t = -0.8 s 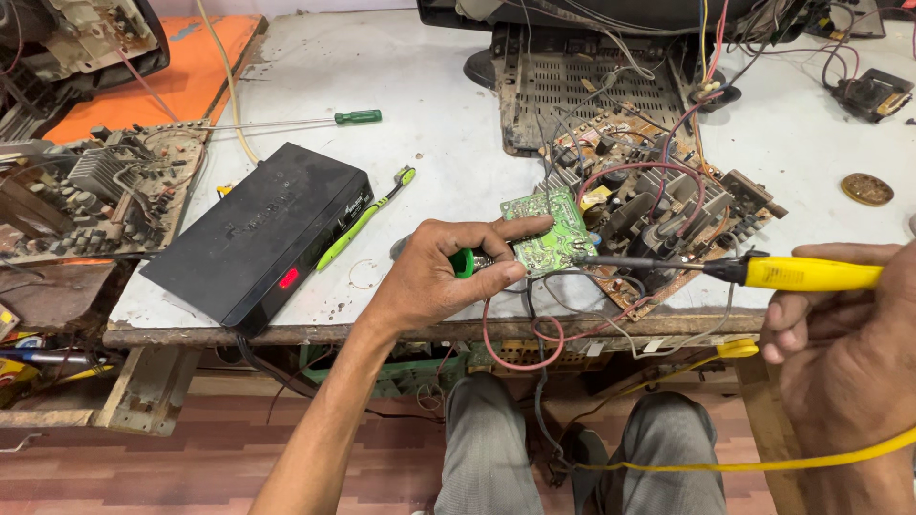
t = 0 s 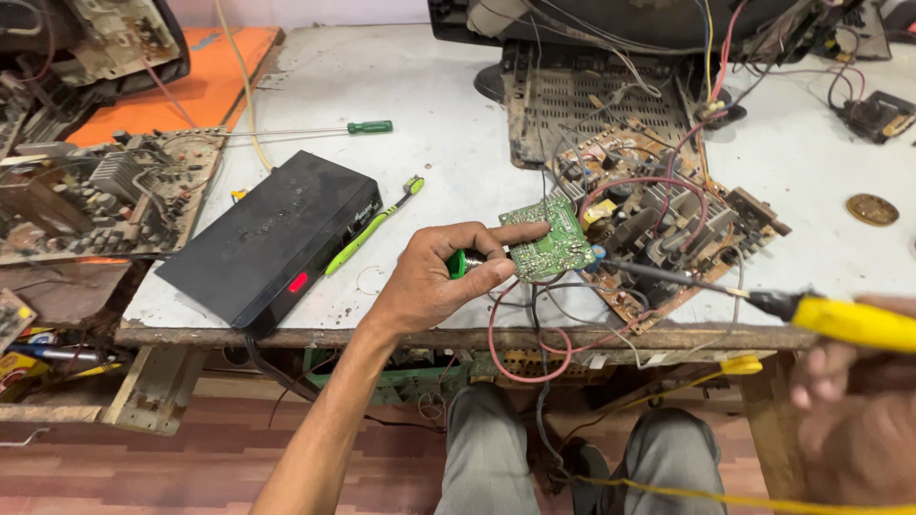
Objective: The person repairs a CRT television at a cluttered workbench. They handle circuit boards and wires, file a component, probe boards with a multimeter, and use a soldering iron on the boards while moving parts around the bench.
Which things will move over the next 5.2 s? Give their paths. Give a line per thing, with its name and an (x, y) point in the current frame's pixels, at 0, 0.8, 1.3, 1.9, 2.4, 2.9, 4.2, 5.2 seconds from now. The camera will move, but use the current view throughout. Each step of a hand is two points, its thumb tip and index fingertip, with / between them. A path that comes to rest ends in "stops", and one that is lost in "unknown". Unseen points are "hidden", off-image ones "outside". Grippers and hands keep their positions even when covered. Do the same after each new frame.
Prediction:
yellow soldering iron: (819, 315) (252, 429) (262, 454) (245, 416) (231, 384) stops
small green circuit board: (547, 237) (486, 250) (444, 220) (511, 210) (481, 240) (472, 212) (489, 211) (538, 170)
green solder wire spool: (462, 265) (438, 197) (402, 215) (389, 203) (362, 228) (359, 215) (402, 236) (411, 239)
red anode cable with suction cap: (527, 379) (527, 379) (527, 379) (527, 379) (551, 271) (673, 94) outside outside
left hand: (513, 272)/(498, 278) (482, 198)/(460, 219) (435, 199)/(430, 221) (402, 165)/(408, 180) (358, 189)/(371, 195) (351, 179)/(365, 192) (401, 203)/(411, 210) (417, 236)/(405, 193)
right hand: (911, 368)/(855, 349) (239, 476)/(226, 453) (196, 437)/(188, 401) outside/(419, 493) (591, 240)/(561, 222) (727, 76)/(696, 55) outside (798, 210)/(799, 191)

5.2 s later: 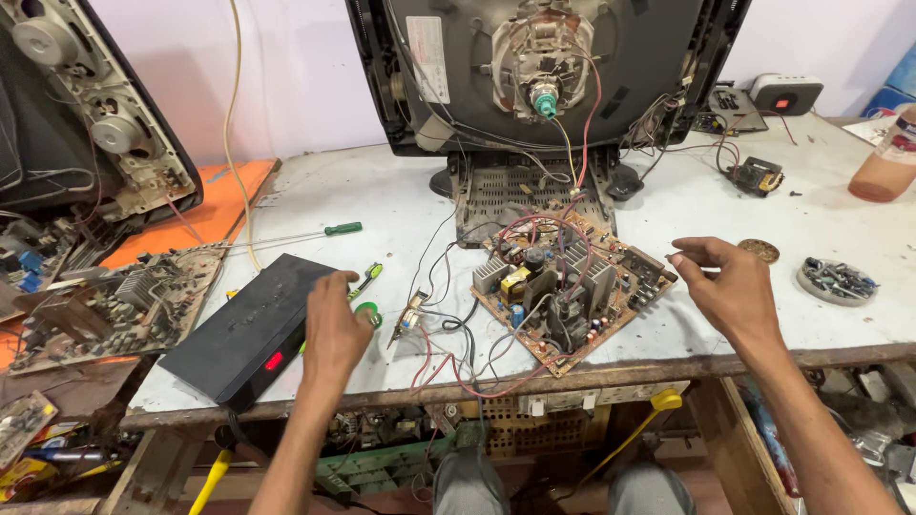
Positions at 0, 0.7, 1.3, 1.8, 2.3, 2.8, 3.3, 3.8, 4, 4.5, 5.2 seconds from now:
large brown TV main board: (570, 290) (567, 289) (562, 291) (551, 270) (555, 268) (558, 267) (557, 266) (547, 273) (553, 273) (552, 272) (552, 249)
black power cord: (474, 375) (474, 375) (468, 368) (465, 363) (468, 363) (469, 368) (468, 365) (469, 360) (471, 361) (473, 357) (456, 346)
left hand: (370, 313)/(357, 279) (527, 356)/(510, 328) (507, 310)/(498, 315) (471, 277)/(477, 280) (487, 269)/(479, 282) (447, 337)/(468, 322) (468, 299)/(457, 275) (465, 295)/(460, 285) (468, 289)/(456, 288) (471, 288)/(457, 282) (444, 224)/(436, 232)
right hand: (676, 259)/(678, 244) (649, 239)/(652, 264) (640, 241)/(651, 285) (647, 251)/(648, 272) (642, 248)/(647, 267) (647, 252)/(655, 258) (651, 255)/(659, 257) (575, 294)/(582, 258) (565, 297)/(561, 259) (555, 293)/(540, 266) (550, 254)/(541, 230)

